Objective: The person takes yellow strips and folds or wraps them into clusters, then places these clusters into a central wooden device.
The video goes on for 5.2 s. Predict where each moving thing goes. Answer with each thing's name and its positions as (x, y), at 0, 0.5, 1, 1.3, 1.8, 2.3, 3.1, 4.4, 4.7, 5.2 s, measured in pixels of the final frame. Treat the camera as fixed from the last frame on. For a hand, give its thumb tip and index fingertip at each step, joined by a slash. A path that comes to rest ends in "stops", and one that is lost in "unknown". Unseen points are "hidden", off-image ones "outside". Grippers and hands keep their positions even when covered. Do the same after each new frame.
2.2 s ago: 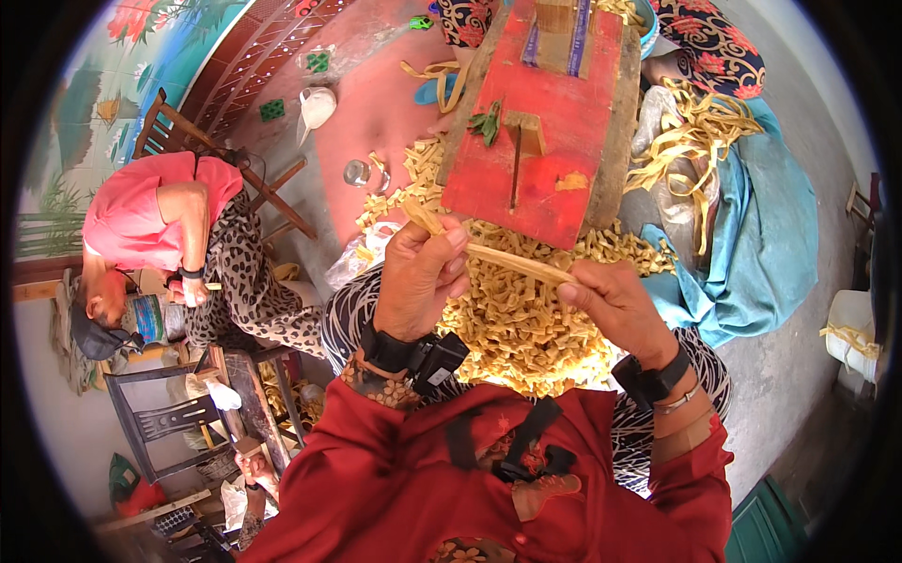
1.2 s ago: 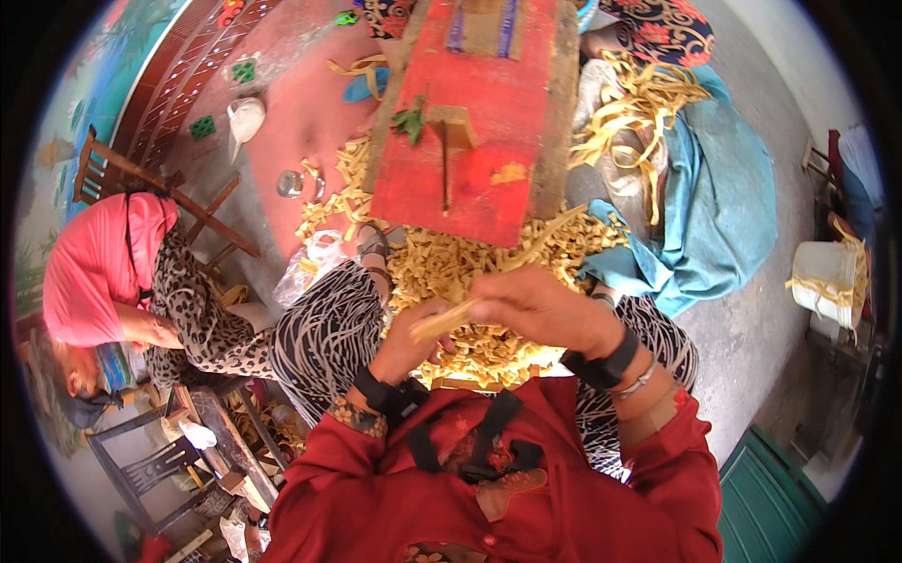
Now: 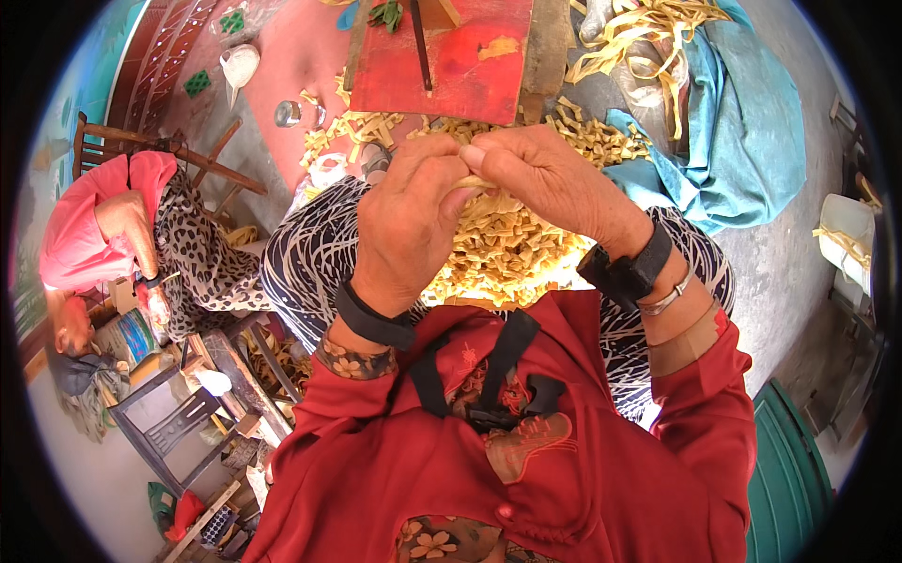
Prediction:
yellow tofu skin strip: (474, 180) (488, 183) (504, 168) (480, 180) (459, 155) (450, 145) (421, 96) (399, 285) (424, 189) (435, 238)
left hand: (460, 186)/(463, 166) (473, 172)/(494, 124) (486, 144)/(516, 119) (450, 123)/(524, 123) (350, 122)/(427, 122) (360, 100)/(435, 106) (366, 81)/(383, 85) (440, 185)/(469, 191) (449, 226)/(464, 230) (430, 231)/(427, 221)
right hand: (471, 156)/(492, 174) (506, 152)/(503, 169) (520, 125)/(505, 115) (541, 109)/(535, 120) (514, 160)/(522, 160) (496, 173)/(527, 178) (495, 110)/(537, 122) (418, 289)/(440, 295) (435, 199)/(454, 207) (438, 212)/(453, 229)

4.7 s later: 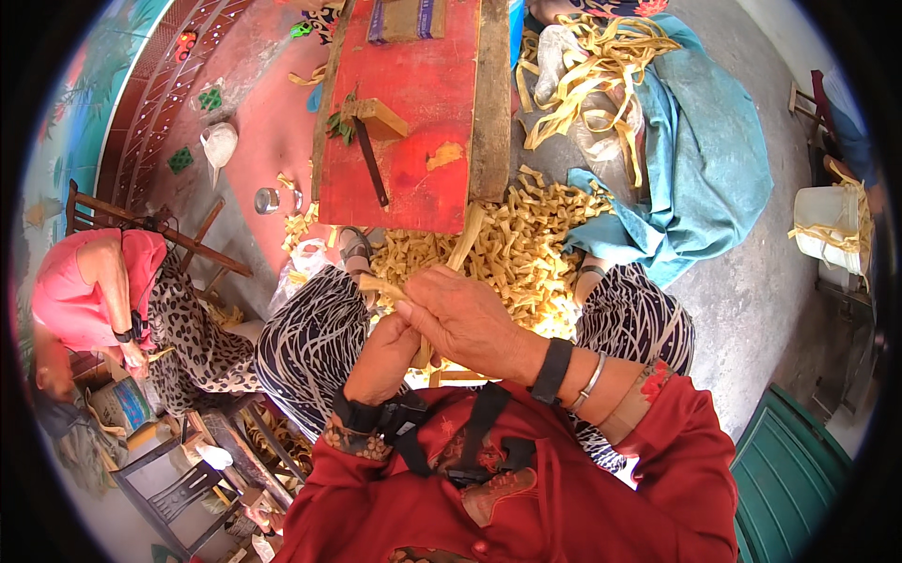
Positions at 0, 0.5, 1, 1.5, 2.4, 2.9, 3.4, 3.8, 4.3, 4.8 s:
yellow tofu skin strip: (395, 291) (408, 337) (410, 335) (425, 312) (407, 294) (416, 297) (394, 266) (375, 169) (405, 224) (438, 285)
left hand: (421, 320)/(436, 321) (403, 331)/(399, 323) (393, 320)/(400, 290) (395, 304)/(417, 268) (365, 284)/(396, 289) (401, 288)/(413, 289) (348, 258)/(360, 257) (338, 161)/(352, 161) (385, 258)/(397, 273) (422, 284)/(459, 292)
right hand: (402, 308)/(422, 309) (408, 316)/(424, 326) (412, 312)/(424, 311) (427, 280)/(424, 253) (438, 297)/(453, 288) (430, 304)/(448, 296) (440, 273)/(464, 271) (424, 175)/(450, 172) (430, 232)/(448, 233) (398, 367)/(421, 355)

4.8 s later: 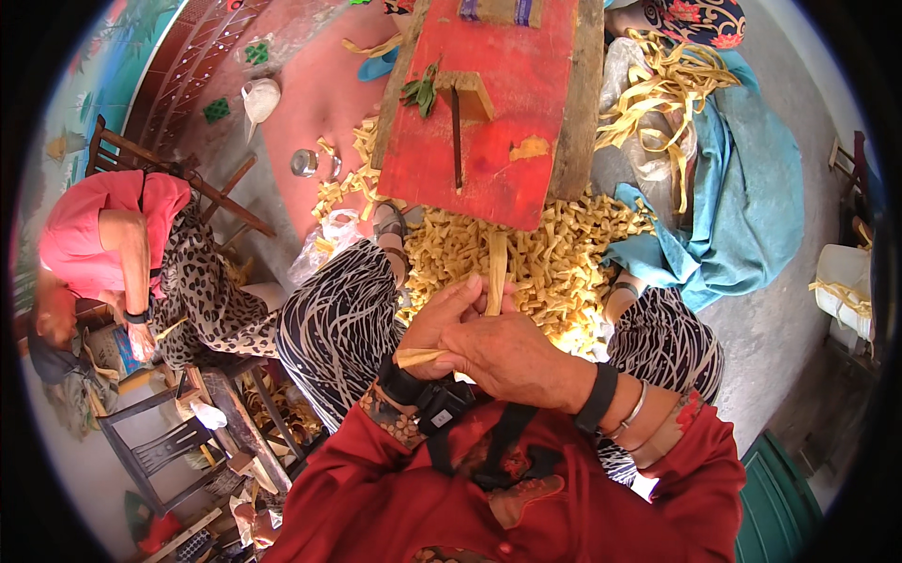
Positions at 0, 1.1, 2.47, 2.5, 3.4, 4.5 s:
yellow tofu skin strip: (495, 281) (416, 349) (431, 479) (425, 477) (432, 492) (444, 500)
left hand: (476, 277)/(510, 291) (415, 370)/(405, 363) (379, 469)/(446, 458) (374, 465)/(442, 460) (406, 492)/(416, 489) (427, 511)/(464, 519)
right hand: (442, 363)/(467, 353) (429, 346)/(448, 356) (449, 489)/(446, 455) (448, 490)/(446, 460) (467, 499)/(483, 502) (481, 486)/(449, 481)

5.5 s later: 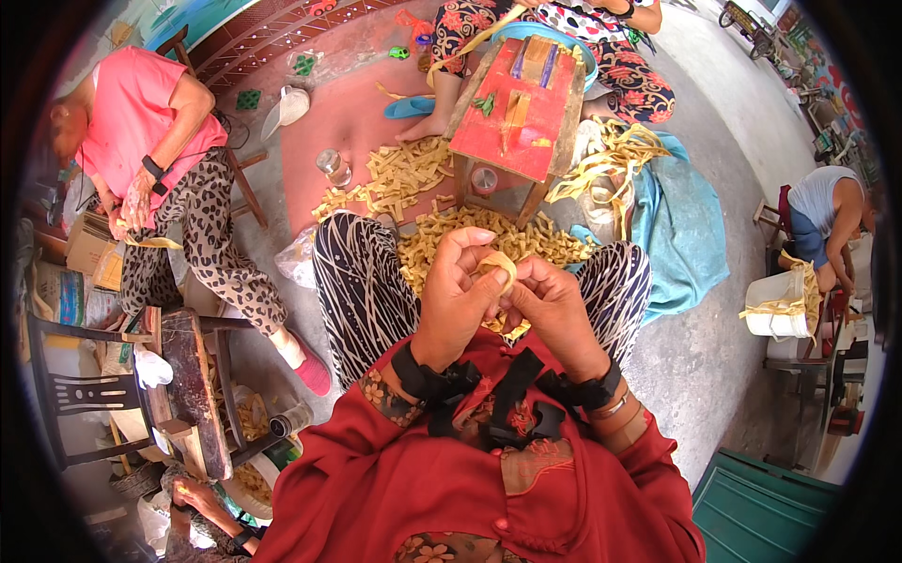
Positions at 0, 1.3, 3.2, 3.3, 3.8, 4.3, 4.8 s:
yellow tofu skin strip: (500, 266) (494, 271) (512, 295) (512, 295) (516, 304) (527, 293) (512, 285)
left hand: (500, 268)/(499, 253) (497, 280)/(502, 275) (508, 298)/(517, 287) (504, 297)/(513, 288) (512, 301)/(521, 299) (516, 297)/(531, 289) (501, 280)/(511, 259)
right hand: (503, 284)/(502, 291) (502, 283)/(500, 275) (534, 273)/(529, 283) (531, 273)/(526, 283) (531, 281)/(514, 302) (544, 262)/(554, 295) (537, 260)/(510, 278)

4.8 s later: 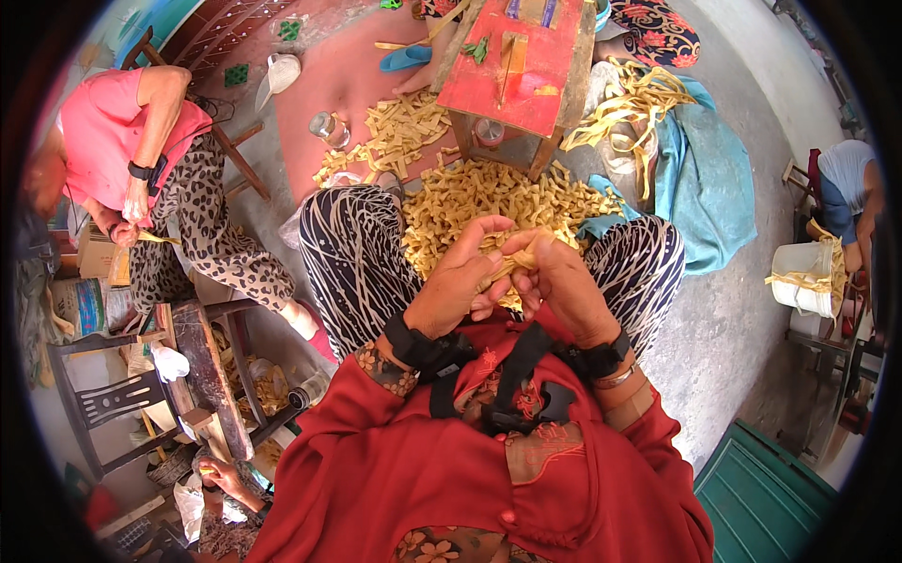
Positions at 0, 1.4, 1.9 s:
yellow tofu skin strip: (513, 262) (572, 224) (512, 82)
left hand: (499, 258)/(512, 230) (510, 228)/(506, 228) (488, 78)/(486, 80)
right hand: (540, 234)/(511, 254) (548, 224)/(554, 233) (531, 74)/(537, 81)

